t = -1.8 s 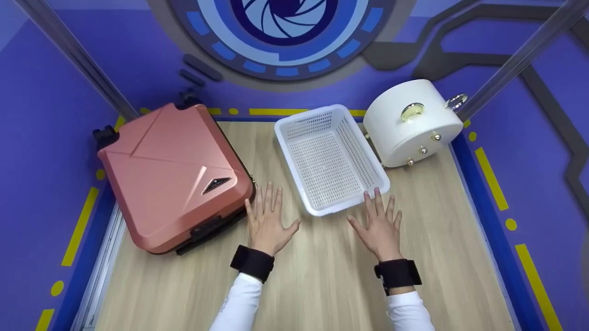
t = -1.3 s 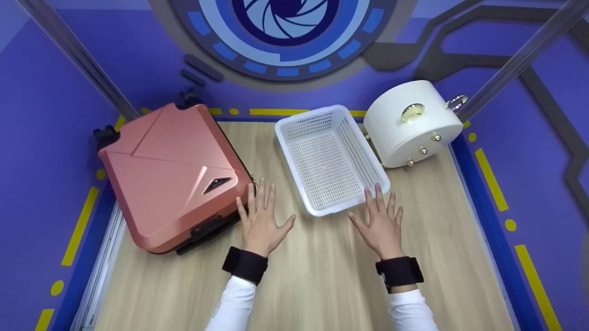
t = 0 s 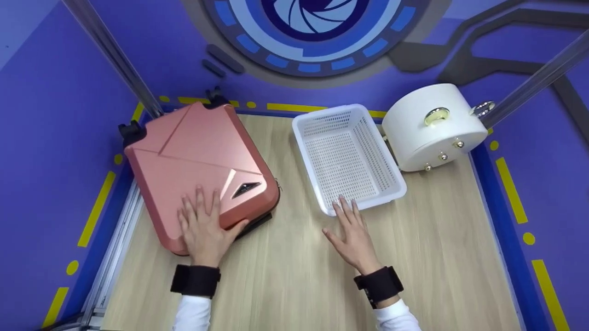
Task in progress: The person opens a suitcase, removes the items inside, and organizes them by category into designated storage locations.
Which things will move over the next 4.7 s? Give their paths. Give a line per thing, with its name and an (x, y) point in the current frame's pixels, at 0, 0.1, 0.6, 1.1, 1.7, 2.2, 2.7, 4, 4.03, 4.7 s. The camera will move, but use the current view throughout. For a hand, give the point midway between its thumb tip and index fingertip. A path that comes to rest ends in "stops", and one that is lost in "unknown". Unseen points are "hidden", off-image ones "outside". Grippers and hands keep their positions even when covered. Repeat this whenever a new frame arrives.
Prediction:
pink hard-shell suitcase: (200, 176) (203, 180) (207, 185) (207, 185) (207, 185) (208, 185) (216, 179) (221, 170) stops
left hand: (236, 208) (240, 214) (243, 218) (243, 218) (243, 217) (243, 217) (257, 204) (260, 212) (261, 211) (254, 226)
right hand: (332, 219) (326, 219) (296, 206) (290, 198) (292, 203) (297, 218) (289, 231) (287, 221) (286, 222) (283, 229)

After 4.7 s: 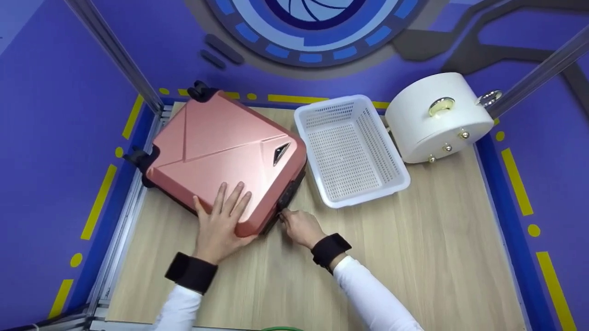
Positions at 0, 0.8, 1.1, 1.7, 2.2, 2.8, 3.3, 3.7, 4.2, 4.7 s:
left hand: (257, 219) (268, 206) (272, 204) (256, 203) (269, 194) (287, 187) (282, 194) (274, 226) (296, 224) (298, 221)
right hand: (286, 222) (291, 216) (292, 220) (291, 220) (298, 220) (303, 223) (294, 226) (312, 197) (281, 178) (281, 178)

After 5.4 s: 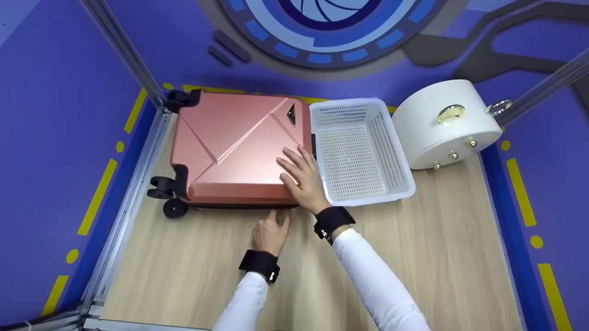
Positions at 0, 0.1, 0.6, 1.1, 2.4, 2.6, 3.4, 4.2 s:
pink hard-shell suitcase: (241, 150) (241, 149) (242, 149) (242, 150) (232, 160) (232, 161) (236, 156) (243, 154)
left hand: (288, 218) (291, 217) (295, 217) (288, 221) (220, 247) (232, 250) (263, 245) (276, 243)
right hand: (283, 171) (284, 171) (284, 171) (283, 171) (302, 149) (303, 149) (288, 166) (283, 169)

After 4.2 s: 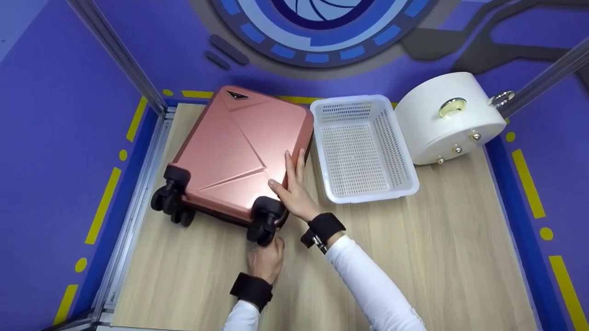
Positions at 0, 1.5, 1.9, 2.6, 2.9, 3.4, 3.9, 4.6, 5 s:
left hand: (279, 242) (271, 233) (247, 236) (210, 241) (205, 236) (208, 235) (212, 241) (196, 224) (189, 200)

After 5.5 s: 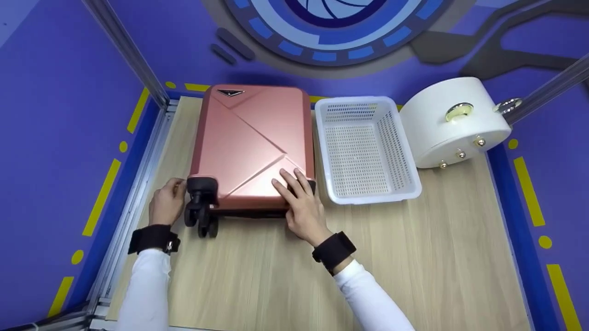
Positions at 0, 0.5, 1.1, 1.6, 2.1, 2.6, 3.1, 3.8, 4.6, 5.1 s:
pink hard-shell suitcase: (252, 149) (252, 149) (253, 149) (252, 149) (246, 147) (243, 145) (233, 140) (206, 140) (187, 143) (188, 144)
left hand: (190, 185) (230, 198) (267, 207) (267, 205) (253, 197) (244, 193) (215, 184) (151, 178) (111, 188) (162, 206)
right hand: (287, 197) (294, 197) (300, 205) (303, 204) (292, 207) (305, 208) (286, 220) (282, 221) (282, 220) (289, 217)

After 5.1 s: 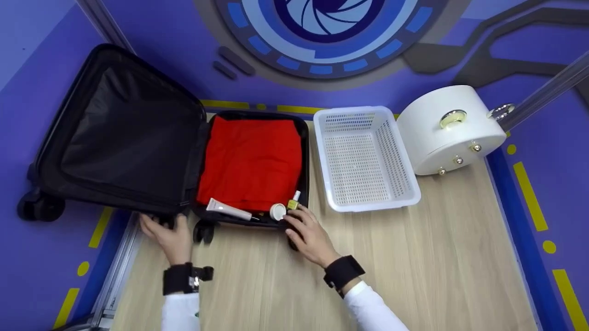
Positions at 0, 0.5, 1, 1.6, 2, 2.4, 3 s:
white perforated plastic basket: (365, 159) (365, 159) (365, 158) (360, 176) stops
left hand: (166, 217) (256, 225) (271, 232) (271, 233) (258, 214) (223, 168) (230, 168)
right hand: (290, 226) (328, 205) (340, 211) (328, 227) (324, 212) (295, 170) (294, 167)

